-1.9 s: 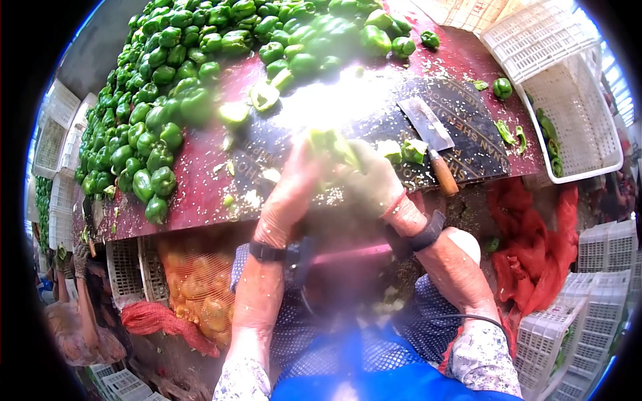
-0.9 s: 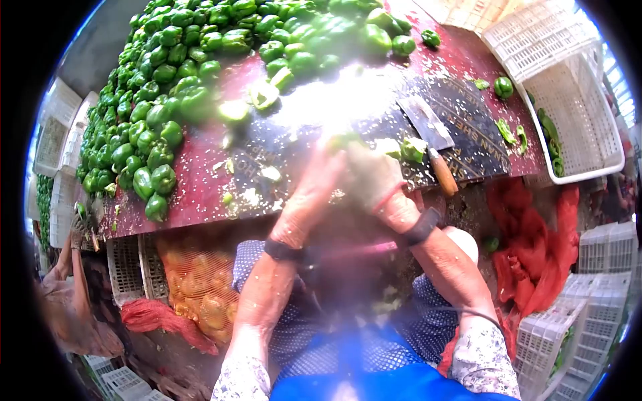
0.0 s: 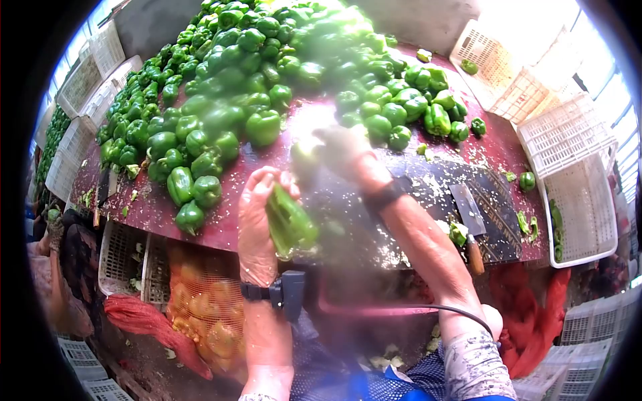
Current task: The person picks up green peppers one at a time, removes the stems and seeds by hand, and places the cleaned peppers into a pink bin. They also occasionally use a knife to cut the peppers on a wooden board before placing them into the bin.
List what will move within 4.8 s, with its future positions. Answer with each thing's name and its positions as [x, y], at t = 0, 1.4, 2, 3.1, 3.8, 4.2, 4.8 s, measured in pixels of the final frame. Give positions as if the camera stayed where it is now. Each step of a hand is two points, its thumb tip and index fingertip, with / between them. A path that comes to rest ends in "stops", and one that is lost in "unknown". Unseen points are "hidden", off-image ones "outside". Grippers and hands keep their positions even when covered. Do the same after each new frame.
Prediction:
long green pepper half: [290, 221] [410, 291] [399, 290] [386, 293] [402, 296] [405, 293] [398, 279]
wide green pepper half: [306, 152] [417, 240] [403, 234] [395, 239] [405, 235] [402, 246] [393, 231]
left hand: [271, 178]/[277, 170] [447, 256]/[433, 230] [434, 250]/[418, 226] [390, 228]/[404, 225] [427, 246]/[420, 229] [430, 244]/[420, 223] [416, 227]/[413, 209]
right hand: [315, 151]/[314, 137] [427, 248]/[433, 221] [419, 241]/[427, 230] [449, 250]/[444, 233] [430, 264]/[424, 251] [399, 293]/[389, 288] [413, 304]/[403, 292]

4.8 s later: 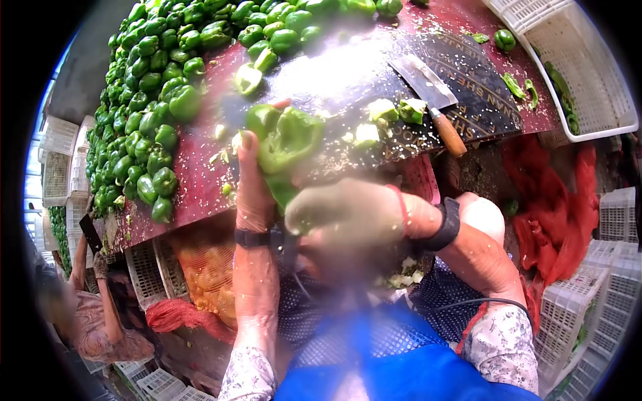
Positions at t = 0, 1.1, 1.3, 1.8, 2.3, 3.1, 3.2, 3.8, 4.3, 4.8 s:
long green pepper half: [283, 192] [296, 214] [303, 212] [294, 205] [304, 203] [296, 194] [299, 192] [258, 184] [291, 141] [278, 110]
wide green pepper half: [286, 137] [291, 152] [312, 152] [292, 147] [312, 124] [334, 124] [336, 133] [325, 195] [312, 111] hidden
left hand: [248, 126]/[287, 103] [274, 152]/[306, 121] [305, 161]/[323, 128] [276, 143]/[300, 117] [278, 125]/[313, 117] [264, 115]/[283, 101] [258, 113]/[283, 101] [222, 119]/[248, 94] [255, 106]/[274, 90] [218, 115]/[230, 97]
right hand: [313, 219]/[300, 206] [319, 191]/[292, 161] [318, 202]/[296, 176] [319, 215]/[300, 164] [330, 155]/[321, 136] [353, 124]/[339, 124] [358, 145]/[341, 135] [328, 173]/[321, 169] [296, 171]/[294, 131] [287, 106]/[287, 97]

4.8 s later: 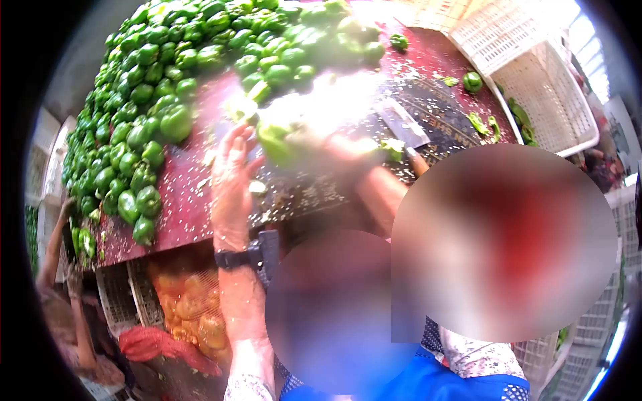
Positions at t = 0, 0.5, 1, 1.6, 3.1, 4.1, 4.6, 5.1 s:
long green pepper half: [277, 142] [353, 130] hidden hidden hidden hidden hidden hidden
hollow green pepper half: [244, 108] [244, 108] [244, 108] [244, 108] [337, 161] [319, 160] [324, 156] [332, 153]
pepper core scraps: [389, 149] [389, 149] [389, 149] [342, 174] hidden hidden hidden hidden
left hand: [234, 138]/[241, 123] [215, 139]/[224, 124] [261, 154]/[263, 143] [256, 169]/[257, 164] [335, 174]/[338, 145] [306, 148]/[319, 145] [311, 157]/[320, 147] [316, 162]/[313, 139]
right hand: [286, 140]/[284, 131] [381, 124]/[384, 113] [595, 272]/[600, 267] [338, 162]/[351, 151] [342, 167]/[347, 159] [337, 173]/[330, 147] [348, 146]/[326, 138] [352, 143]/[337, 131]

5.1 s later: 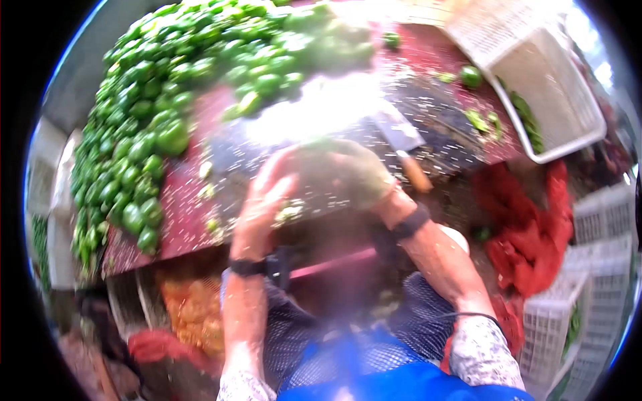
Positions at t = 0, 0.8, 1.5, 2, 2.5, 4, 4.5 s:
small green pepper half: [249, 103] [249, 103] [249, 103] hidden hidden [306, 180] [312, 179]
round green bell pepper: hidden hidden hidden hidden [253, 117] [276, 119] [276, 119]
left hand: [295, 174]/[294, 151] [236, 165]/[242, 149] [204, 154]/[212, 142] [204, 151]/[213, 140] [203, 164]/[209, 147] [270, 168]/[290, 158] [278, 159]/[298, 162]
right hand: [330, 153]/[317, 141] [375, 194]/[370, 170] [276, 89]/[289, 73] [245, 110]/[243, 103] [250, 122]/[253, 118] [276, 196]/[272, 172] [288, 179]/[297, 165]

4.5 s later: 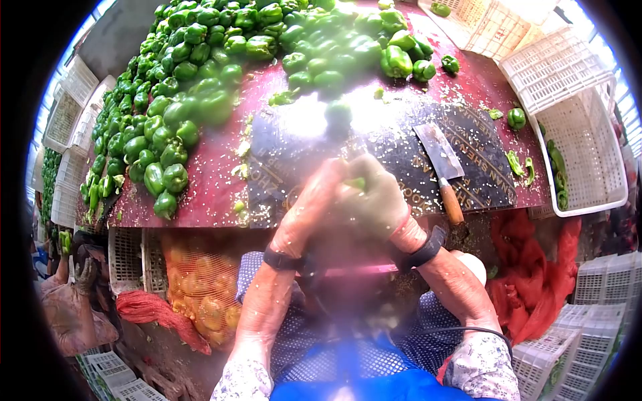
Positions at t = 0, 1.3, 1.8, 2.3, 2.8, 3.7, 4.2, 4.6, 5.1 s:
cleaver with wooden handle: [441, 168] [441, 168] [441, 168] [441, 168] [441, 168] [381, 138] [386, 126] [413, 142] [413, 142]
small green pepper half: [353, 185] [535, 198] hidden hidden hidden hidden hidden hidden hidden
round green bell pepper: [338, 115] [338, 115] [338, 115] [333, 110] [333, 141] [333, 141] [333, 141] [333, 141] [280, 129]
left hand: [336, 162]/[351, 168] [324, 162]/[333, 143] [311, 163]/[321, 149] [263, 138]/[277, 128] [262, 137]/[275, 126] [273, 147]/[285, 136] [264, 144]/[275, 134] [260, 142]/[269, 131] [234, 142]/[244, 131]
right hand: [342, 185]/[351, 172] [557, 232]/[555, 218] [610, 307]/[604, 305] [340, 109]/[344, 95] [346, 141]/[355, 126] [396, 173]/[394, 155] [393, 158]/[395, 152] [358, 170]/[368, 150] [325, 233]/[324, 224]

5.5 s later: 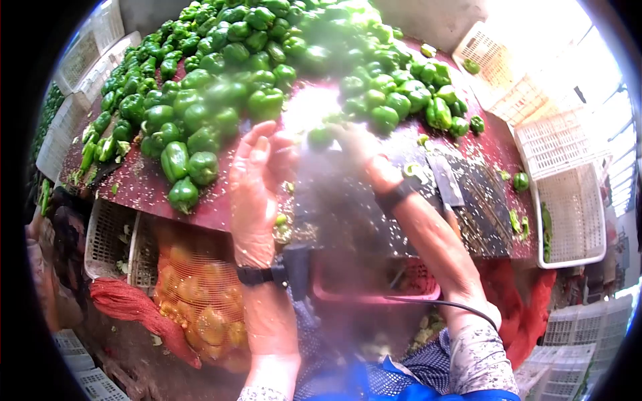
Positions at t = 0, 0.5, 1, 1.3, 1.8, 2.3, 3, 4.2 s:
round green bell pepper: [323, 136] [384, 142] [430, 202] [447, 202] [448, 206] [437, 209] [434, 214] [409, 206]
left hand: [263, 138]/[272, 124] [329, 154]/[339, 143] [406, 195]/[409, 184] [435, 216]/[435, 199] [431, 202]/[431, 189] [419, 195]/[422, 193] [408, 196]/[418, 207] [403, 191]/[405, 182]
right hand: [328, 155]/[328, 133] [373, 156]/[366, 141] [426, 219]/[425, 196] [446, 215]/[446, 198] [435, 225]/[439, 203] [425, 223]/[433, 198] [410, 238]/[418, 206] [425, 237]/[424, 219]

